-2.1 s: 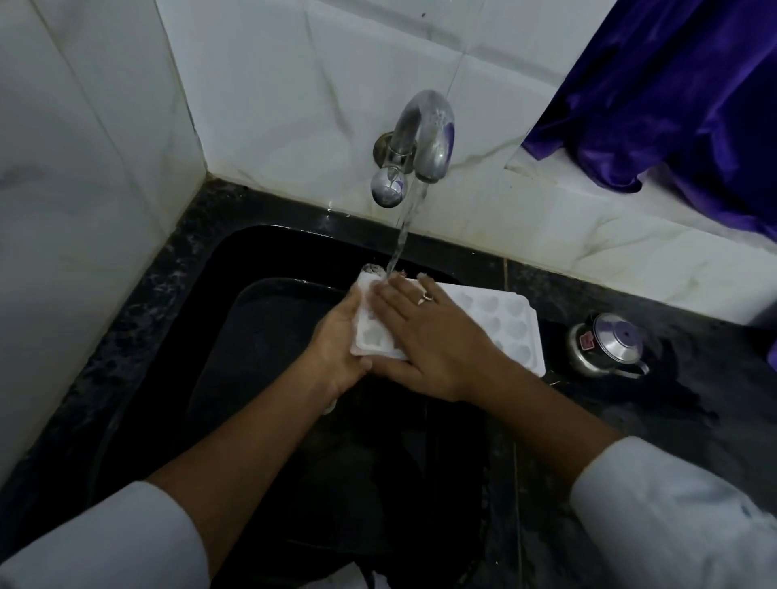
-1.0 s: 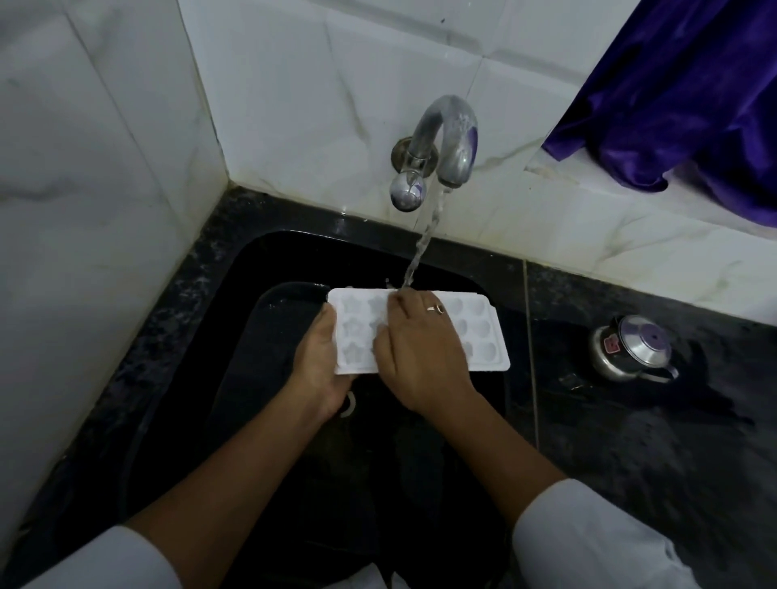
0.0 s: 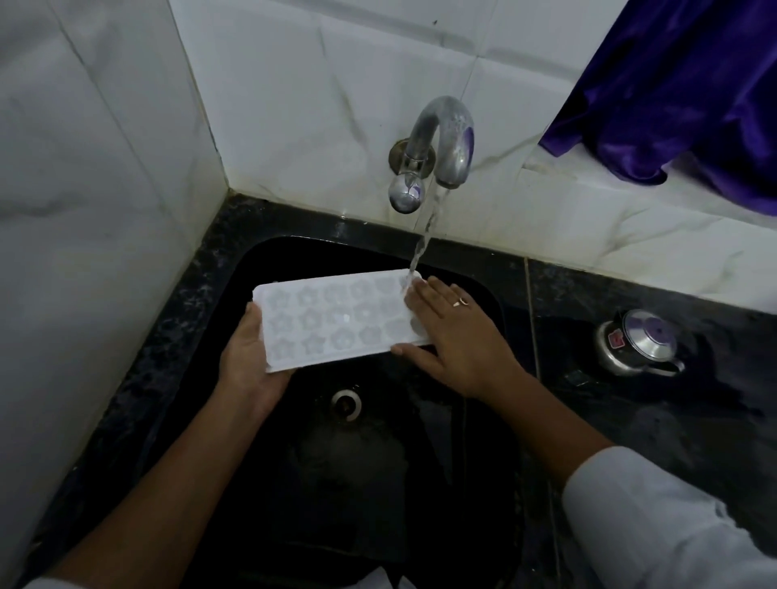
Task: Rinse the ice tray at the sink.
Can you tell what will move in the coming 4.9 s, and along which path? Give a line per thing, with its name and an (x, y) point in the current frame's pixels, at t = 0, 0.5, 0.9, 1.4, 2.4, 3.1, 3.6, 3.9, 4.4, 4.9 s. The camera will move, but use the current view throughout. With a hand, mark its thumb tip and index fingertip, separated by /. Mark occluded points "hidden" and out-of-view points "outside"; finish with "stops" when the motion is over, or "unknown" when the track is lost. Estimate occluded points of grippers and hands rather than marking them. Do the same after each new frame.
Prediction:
white plastic ice tray: (348, 317) (357, 304) (390, 310) (426, 304) (400, 334) (408, 340) (393, 348) (392, 344) (379, 336) (375, 334)
left hand: (251, 302)/(296, 296) (267, 293)/(307, 287) (303, 295)/(334, 295) (339, 291)/(370, 290) (357, 304)/(373, 308) (370, 302)/(386, 310) (364, 301)/(366, 313) (363, 298)/(367, 307) (348, 291)/(352, 298) (337, 293)/(347, 290)
right hand: (396, 342)/(413, 293) (397, 336)/(398, 339) (385, 358)/(385, 361) (425, 341)/(410, 339) (370, 316)/(396, 298) (381, 318)/(415, 314) (404, 310)/(427, 328) (396, 301)/(420, 317) (370, 311)/(401, 314) (374, 307)/(404, 303)

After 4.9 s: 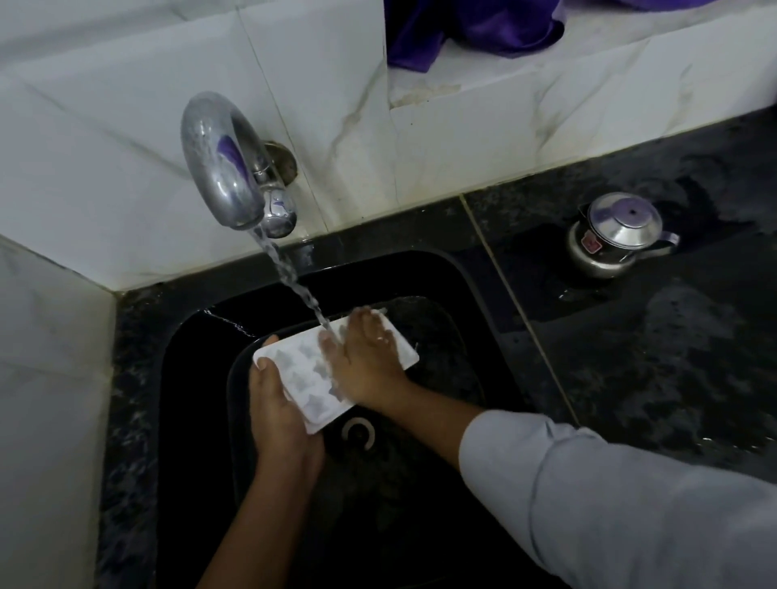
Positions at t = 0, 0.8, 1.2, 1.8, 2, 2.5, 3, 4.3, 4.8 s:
white plastic ice tray: (338, 367) (331, 364) (296, 374) (307, 381) (295, 388) (297, 392) (302, 375) (305, 375) (327, 389)
left hand: (265, 356)/(281, 341) (259, 362)/(269, 340) (218, 376)/(238, 349) (218, 408)/(268, 385) (211, 416)/(256, 394) (207, 418)/(251, 396) (275, 376)/(286, 367) (288, 371)/(290, 352) (308, 383)/(306, 356)
right hand: (324, 337)/(359, 310) (352, 346)/(394, 334) (328, 322)/(357, 294) (346, 303)/(363, 327) (350, 321)/(348, 335) (338, 313)/(330, 316) (357, 339)/(361, 344) (331, 346)/(327, 356) (342, 309)/(344, 327)

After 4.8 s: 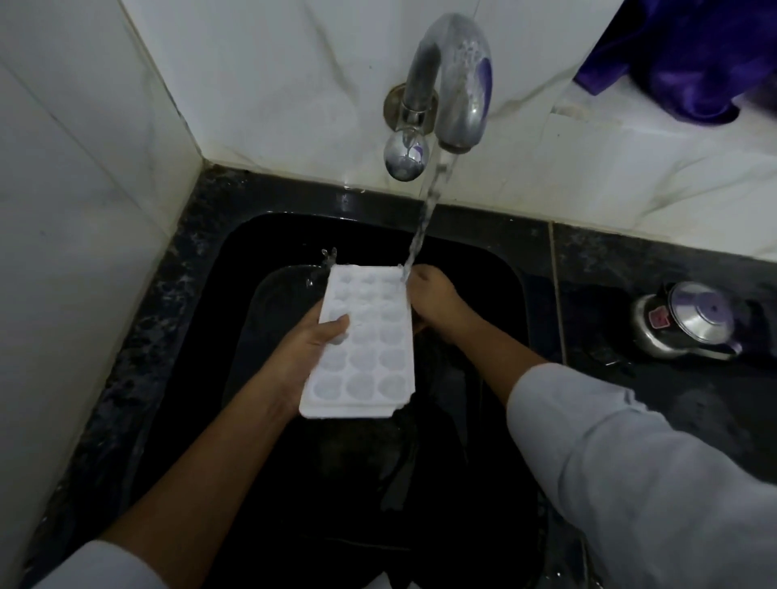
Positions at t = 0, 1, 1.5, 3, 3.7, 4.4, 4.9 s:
white plastic ice tray: (363, 336) (412, 316) (398, 323) (404, 338) (375, 331) (377, 312) (432, 306)
left hand: (356, 322)/(358, 299) (368, 315)/(383, 313) (358, 303)/(348, 282) (347, 287)/(383, 309) (314, 297)/(360, 312) (349, 274)/(401, 291) (330, 276)/(382, 274)
right hand: (404, 274)/(400, 290) (432, 318)/(426, 319) (419, 303)/(410, 317) (370, 298)/(395, 280) (407, 278)/(429, 287) (366, 288)/(371, 280) (357, 382)/(372, 305)

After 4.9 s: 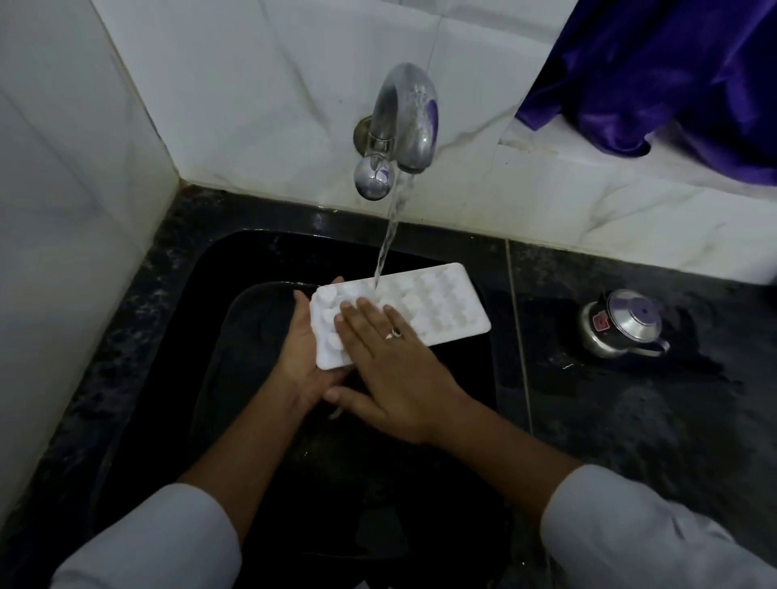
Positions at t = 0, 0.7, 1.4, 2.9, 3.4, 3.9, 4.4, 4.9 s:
white plastic ice tray: (401, 313) (439, 300) (431, 301) (339, 297) (327, 320) (296, 333) (295, 324) (311, 330)
left hand: (305, 287)/(354, 286) (339, 265)/(388, 263) (328, 264)/(372, 263) (238, 277)/(286, 266) (222, 293)/(274, 279) (205, 308)/(253, 303) (185, 315)/(233, 297) (208, 311)/(265, 300)
right hand: (330, 384)/(345, 313) (358, 346)/(372, 272) (358, 331)/(374, 258) (345, 393)/(361, 300) (360, 327)/(381, 262) (362, 297)/(369, 264) (376, 284)/(361, 295) (383, 270)/(372, 291)

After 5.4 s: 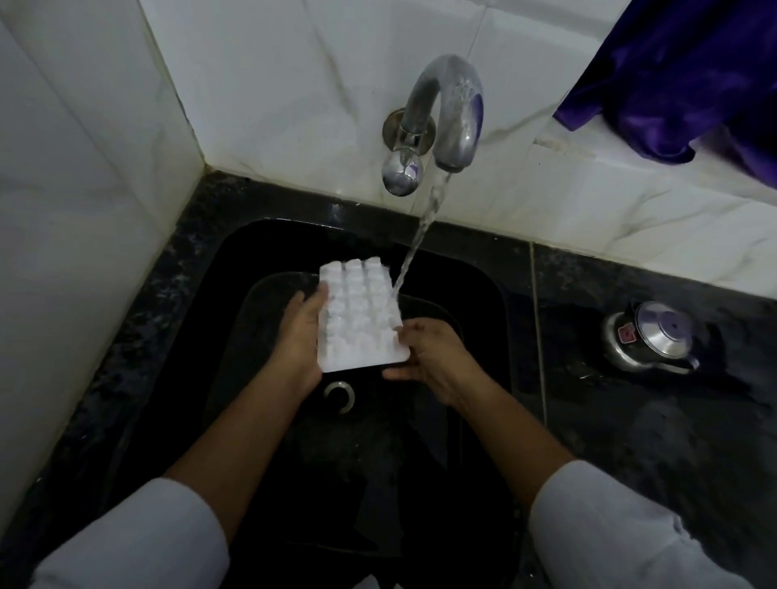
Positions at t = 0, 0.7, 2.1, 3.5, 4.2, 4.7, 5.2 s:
white plastic ice tray: (361, 313) (366, 348) (408, 349) (367, 305) (365, 305) (366, 295) (385, 310)
left hand: (327, 278)/(335, 291) (349, 332)/(355, 315) (382, 308)/(372, 294) (271, 286)/(309, 295) (238, 239)/(284, 259) (245, 255)/(298, 289) (286, 287)/(314, 344)
right hand: (397, 334)/(390, 335) (402, 294)/(393, 302) (425, 339)/(418, 349) (460, 270)/(438, 271) (459, 308)/(442, 310) (459, 312)/(448, 280) (459, 291)/(469, 306)

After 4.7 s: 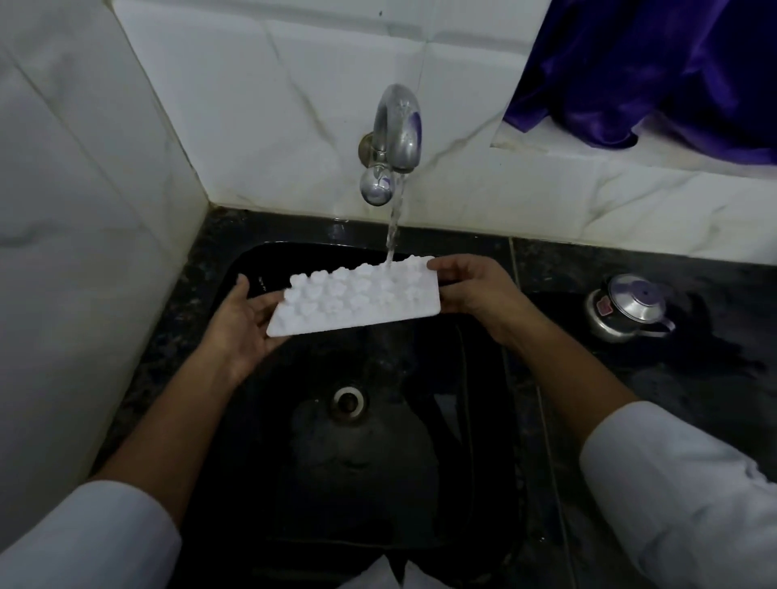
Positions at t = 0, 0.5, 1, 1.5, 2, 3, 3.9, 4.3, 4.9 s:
white plastic ice tray: (358, 296) (377, 308) (347, 312) (383, 295) (329, 298) (382, 280) (391, 308) (393, 297) (304, 324)
left hand: (248, 273)/(297, 298) (287, 298)/(318, 348) (259, 310)/(295, 348) (276, 235)/(325, 263) (207, 267)/(260, 293) (253, 222)/(310, 252) (330, 334)/(344, 333) (321, 300)/(330, 292) (253, 317)/(253, 304)
right hand: (443, 301)/(430, 274) (441, 283)/(452, 296) (397, 285)/(409, 291) (446, 336)/(442, 325) (410, 293)/(400, 290) (457, 316)/(451, 299) (454, 260)/(445, 268) (472, 266)/(465, 275) (376, 172)/(369, 199)

